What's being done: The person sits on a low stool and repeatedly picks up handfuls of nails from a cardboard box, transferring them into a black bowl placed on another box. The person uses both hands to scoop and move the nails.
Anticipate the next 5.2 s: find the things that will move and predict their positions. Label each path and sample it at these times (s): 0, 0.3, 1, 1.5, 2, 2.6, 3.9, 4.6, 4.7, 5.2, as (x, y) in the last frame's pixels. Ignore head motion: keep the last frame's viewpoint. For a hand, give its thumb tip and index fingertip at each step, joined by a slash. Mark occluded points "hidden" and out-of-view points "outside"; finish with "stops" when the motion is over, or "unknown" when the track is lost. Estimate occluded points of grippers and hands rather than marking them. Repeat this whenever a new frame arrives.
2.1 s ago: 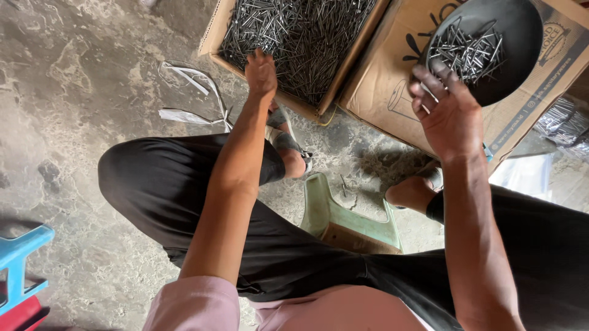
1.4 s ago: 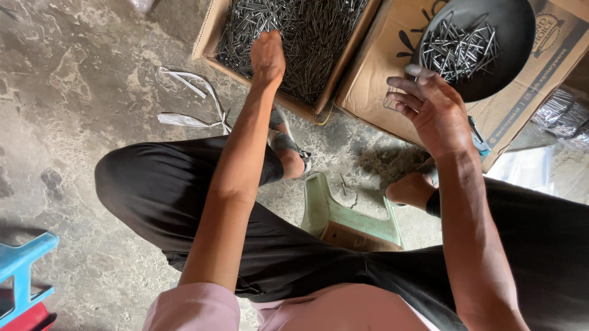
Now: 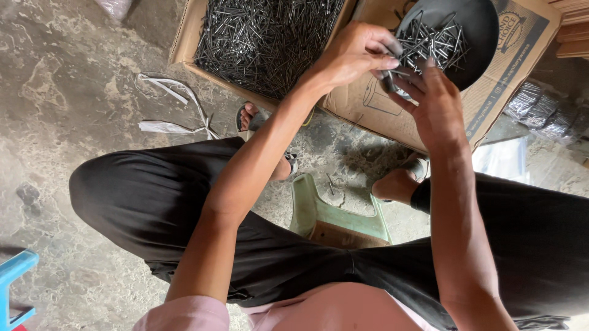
left hand: (398, 64)/(400, 55) (405, 66)/(411, 52) (296, 38)/(298, 24) (261, 70)/(261, 69) (273, 48)/(283, 52) (392, 71)/(401, 68) (256, 74)/(256, 68) (256, 69)/(260, 70) (260, 81)/(263, 82) (263, 75)/(267, 81)
right hand: (431, 62)/(415, 59) (405, 71)/(403, 55) (442, 66)/(444, 57) (414, 72)/(413, 68) (411, 74)/(410, 67) (395, 77)/(381, 70) (463, 56)/(434, 46) (451, 57)/(420, 49) (449, 58)/(419, 50) (446, 59)/(417, 53)

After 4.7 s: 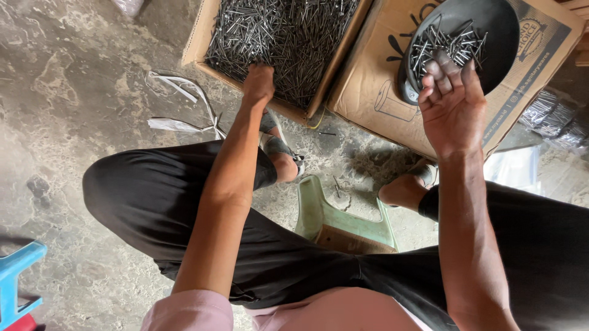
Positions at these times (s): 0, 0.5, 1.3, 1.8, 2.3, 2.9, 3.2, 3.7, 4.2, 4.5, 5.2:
small bunch of steel nails: hidden hidden hidden hidden hidden hidden hidden hidden (318, 64) (389, 98) hidden
left hand: (271, 79)/(273, 81) (273, 73)/(278, 80) (275, 78)/(279, 86) (279, 75)/(282, 77) (283, 81)/(281, 85) (265, 70)/(271, 78) (270, 73)/(274, 88) (267, 70)/(271, 74) (318, 62)/(317, 62) (384, 95)/(389, 93) (398, 29)/(410, 19)
right hand: (471, 63)/(438, 54) (467, 64)/(436, 57) (463, 67)/(433, 61) (465, 67)/(435, 64) (463, 70)/(434, 64) (464, 68)/(432, 64) (463, 68)/(432, 65) (462, 68)/(432, 65) (443, 73)/(418, 69) (408, 83)/(380, 68) (508, 63)/(461, 49)

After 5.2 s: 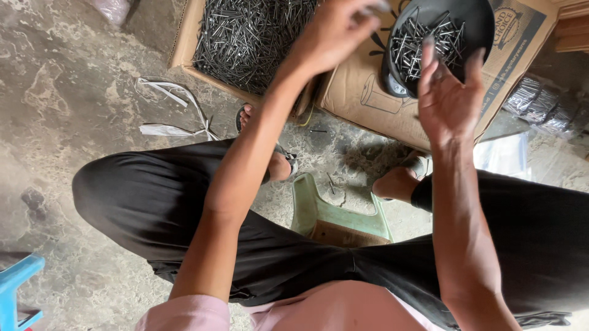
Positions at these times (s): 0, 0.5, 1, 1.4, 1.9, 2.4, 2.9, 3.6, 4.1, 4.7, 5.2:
small bunch of steel nails: hidden hidden hidden hidden (254, 57) (267, 45) (378, 84) hidden hidden hidden hidden
small bunch of steel nails: hidden hidden hidden hidden hidden hidden hidden hidden hidden (268, 55) (371, 77)
left hand: (373, 27)/(384, 17) (265, 74)/(259, 74) (262, 73)/(260, 76) (253, 88)/(257, 75) (246, 65)/(251, 54) (266, 37)/(269, 38) (383, 79)/(386, 78) (267, 80)/(269, 76) (262, 73)/(267, 82) (269, 46)/(269, 47) (375, 82)/(377, 73)
right hand: (478, 53)/(434, 43) (450, 58)/(416, 49) (437, 64)/(408, 59) (433, 65)/(411, 65) (429, 66)/(409, 68) (424, 67)/(405, 68) (371, 92)/(359, 94) (440, 59)/(409, 57) (418, 68)/(399, 68) (412, 72)/(393, 71) (374, 95)/(367, 76)

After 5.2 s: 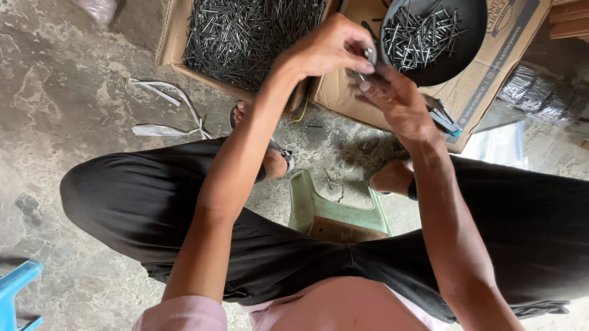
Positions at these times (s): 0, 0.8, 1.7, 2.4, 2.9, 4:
small bunch of steel nails: hidden hidden hidden (310, 78) (378, 78) hidden
left hand: (369, 74)/(371, 64) (253, 76)/(260, 68) (245, 66)/(254, 78) (310, 69)/(316, 69) (389, 62)/(388, 56) (255, 75)/(259, 90)
right hand: (368, 87)/(361, 68) (444, 49)/(428, 54) (414, 58)/(396, 56) (393, 71)/(382, 61) (379, 79)/(366, 79) (428, 52)/(404, 45)

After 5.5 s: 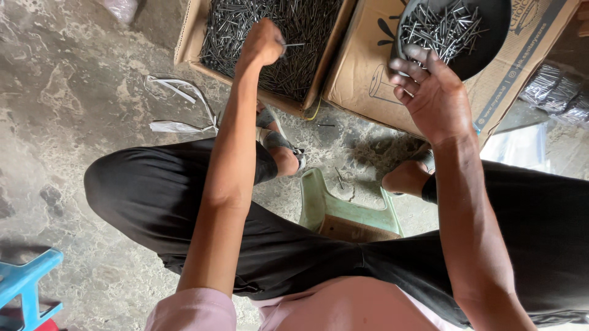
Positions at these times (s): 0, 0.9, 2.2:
left hand: (283, 51)/(286, 49) (320, 44)/(326, 40) (269, 63)/(273, 75)
right hand: (432, 53)/(408, 52) (497, 41)/(444, 24) (458, 47)/(416, 43)

